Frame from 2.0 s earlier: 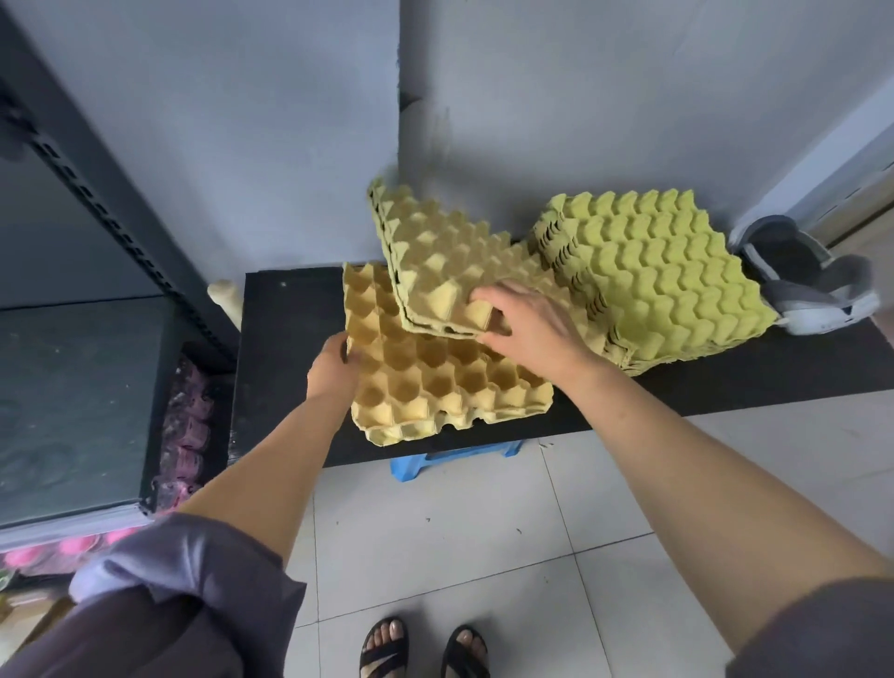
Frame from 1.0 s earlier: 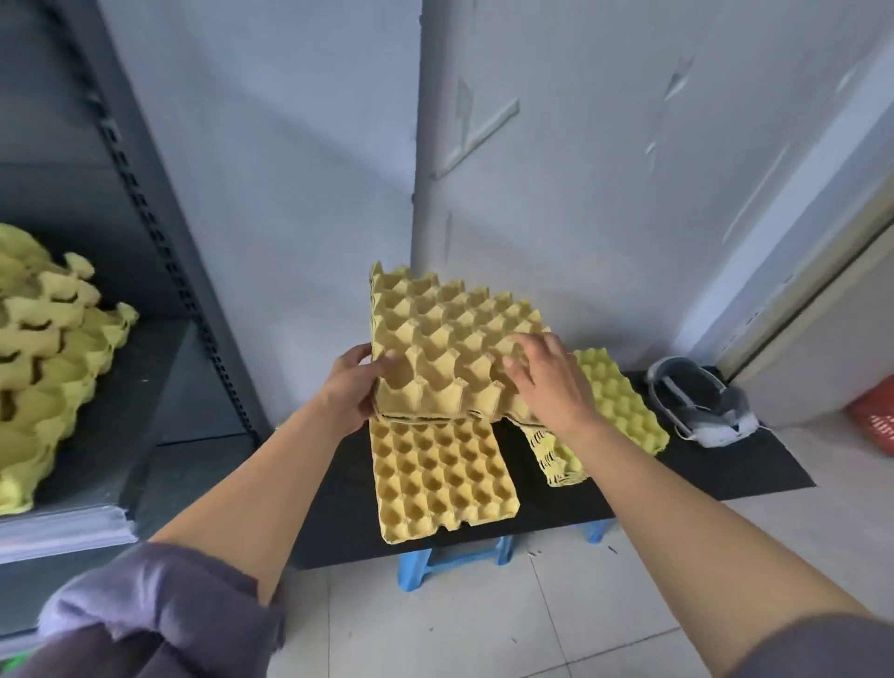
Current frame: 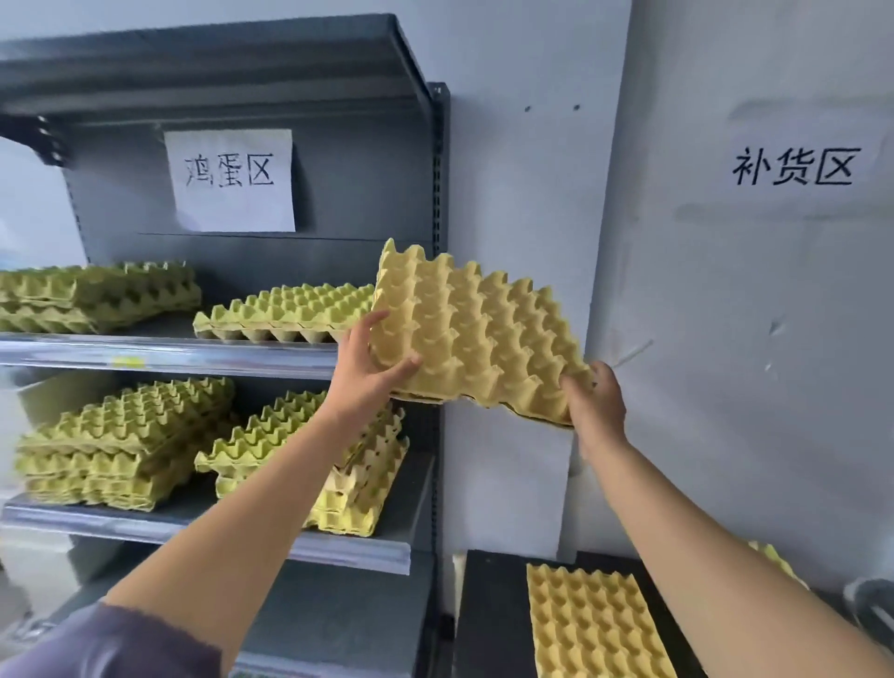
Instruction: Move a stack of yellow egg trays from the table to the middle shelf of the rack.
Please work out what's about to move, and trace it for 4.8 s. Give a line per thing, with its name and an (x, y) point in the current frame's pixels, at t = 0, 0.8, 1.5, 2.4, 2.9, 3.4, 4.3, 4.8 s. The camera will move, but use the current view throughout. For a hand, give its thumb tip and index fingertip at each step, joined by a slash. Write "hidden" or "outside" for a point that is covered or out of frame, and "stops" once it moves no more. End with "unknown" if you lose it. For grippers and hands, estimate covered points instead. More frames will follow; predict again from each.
pale yellow egg tray stack: (472, 333) (262, 248) (254, 277) (230, 285) stops
orange-yellow egg tray stack: (596, 625) (596, 625) (596, 625) (596, 625) (596, 625) (596, 625) (587, 628) (589, 553)
left hand: (429, 354)/(396, 308) (211, 262)/(193, 250) (215, 282)/(200, 268) (396, 323)/(403, 315) (548, 482)/(551, 479) (570, 552)/(577, 547) (546, 636)/(535, 612) (550, 561)/(540, 546)
right hand: (570, 374)/(590, 354) (330, 263)/(358, 267) (321, 287)/(349, 275) (488, 348)/(498, 342) (624, 513)/(624, 503) (645, 582)/(644, 574) (646, 671)/(661, 640) (649, 590)/(666, 565)

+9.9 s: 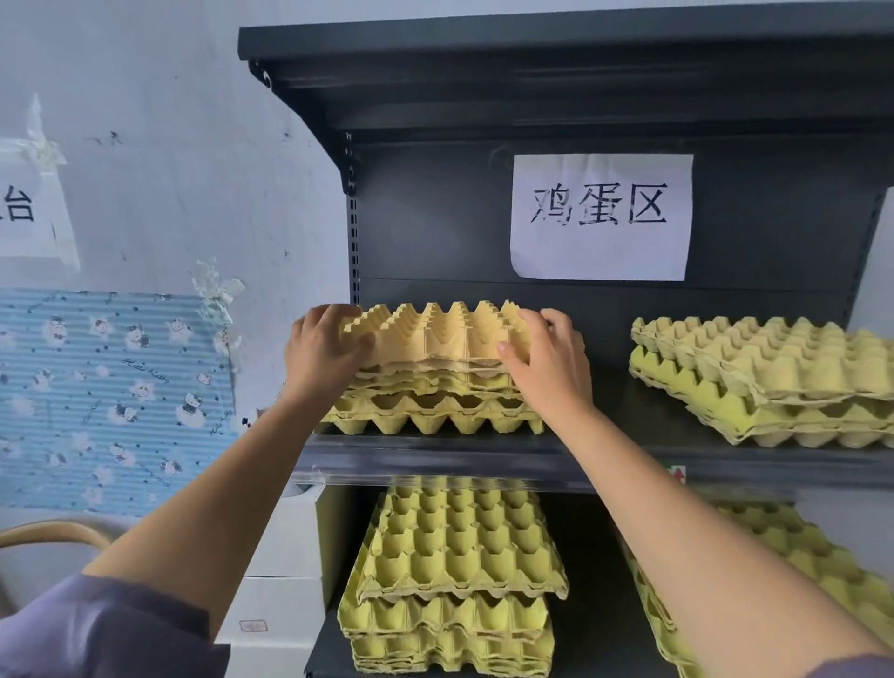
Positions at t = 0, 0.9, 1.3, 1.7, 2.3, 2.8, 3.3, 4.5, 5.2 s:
orange-yellow egg tray stack: (436, 337) (679, 366) stops
left hand: (370, 335)/(359, 312) outside outside outside outside outside outside outside outside
right hand: (502, 339)/(523, 310) outside outside outside outside outside outside outside outside

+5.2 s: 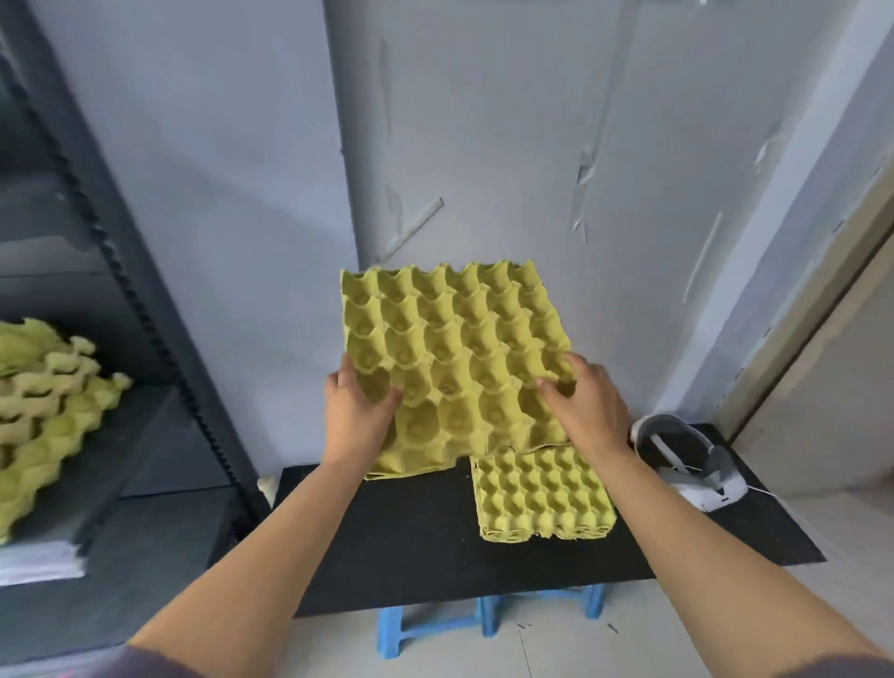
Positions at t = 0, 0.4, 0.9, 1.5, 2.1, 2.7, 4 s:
greenish-yellow egg tray stack: (454, 363) (278, 403) outside outside outside hidden outside
left hand: (404, 381)/(361, 347) (148, 457)/(86, 408) outside outside unknown
right hand: (538, 375)/(564, 352) (378, 397)/(414, 353) outside outside outside unknown

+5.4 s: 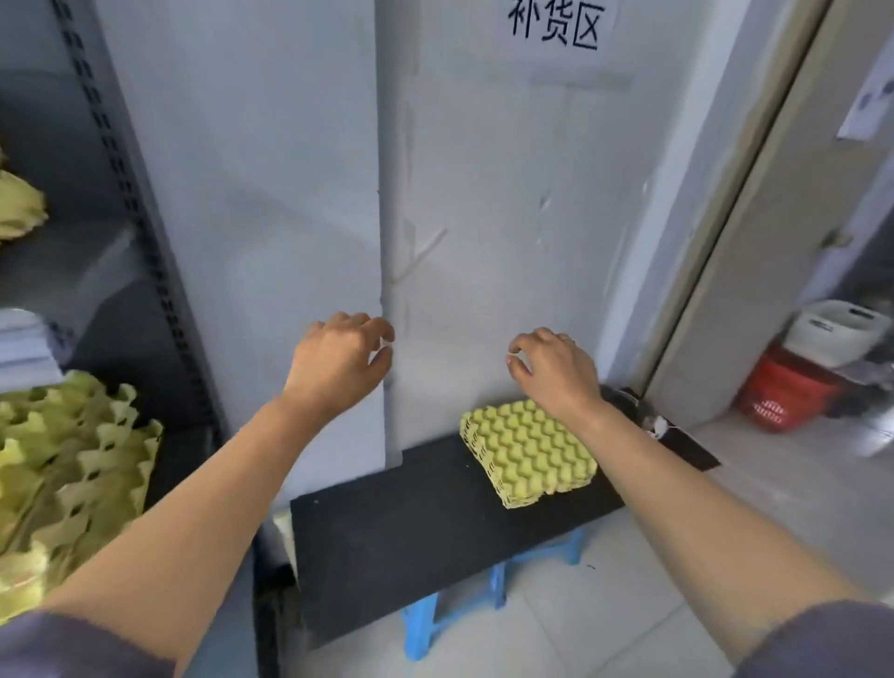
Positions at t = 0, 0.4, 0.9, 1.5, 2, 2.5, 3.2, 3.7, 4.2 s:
greenish-yellow egg tray stack: (528, 447) (528, 447) (528, 447) (526, 447) (526, 449) (536, 428) (545, 388) (534, 338) (467, 283)
left hand: (384, 340)/(387, 332) (472, 369)/(473, 363) (513, 401)/(514, 398) (509, 463)/(495, 446) (495, 469)/(485, 458) (498, 445)/(491, 436) (510, 393)/(492, 393) (506, 336)/(472, 330) (448, 281)/(389, 259)
right hand: (511, 350)/(512, 342) (543, 384)/(543, 379) (589, 406)/(587, 405) (576, 449)/(579, 442) (574, 444)/(578, 447) (583, 415)/(589, 415) (594, 376)/(598, 380) (585, 323)/(591, 314) (542, 272)/(538, 279)

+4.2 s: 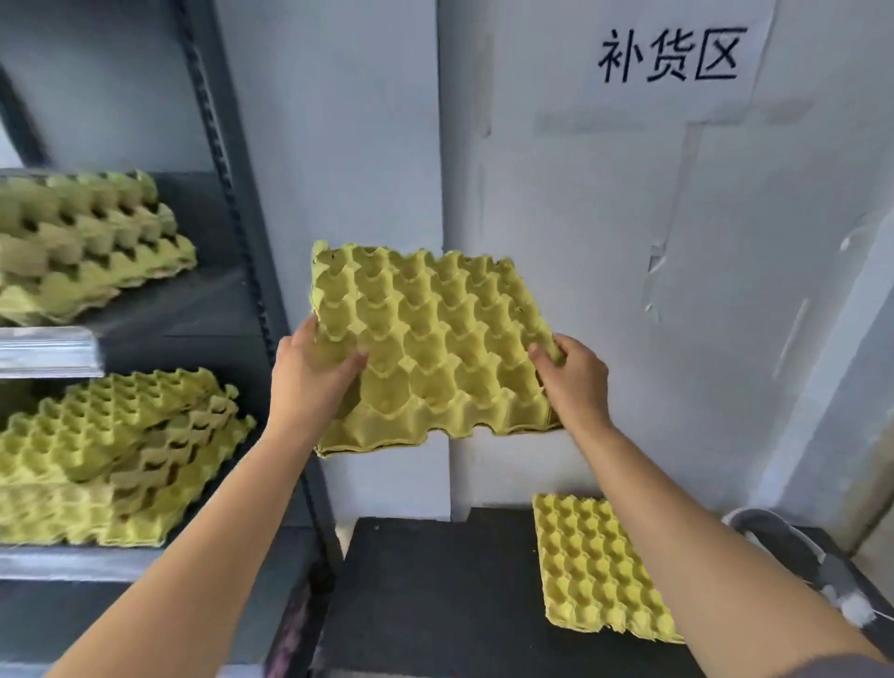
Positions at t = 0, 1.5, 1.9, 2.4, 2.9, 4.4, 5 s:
greenish-yellow egg tray stack: (430, 347) outside outside outside outside outside hidden
left hand: (370, 344)/(331, 315) outside outside outside outside outside (384, 468)/(399, 464)
right hand: (533, 345)/(538, 352) outside outside outside outside (61, 514)/(82, 497) (457, 536)/(469, 547)

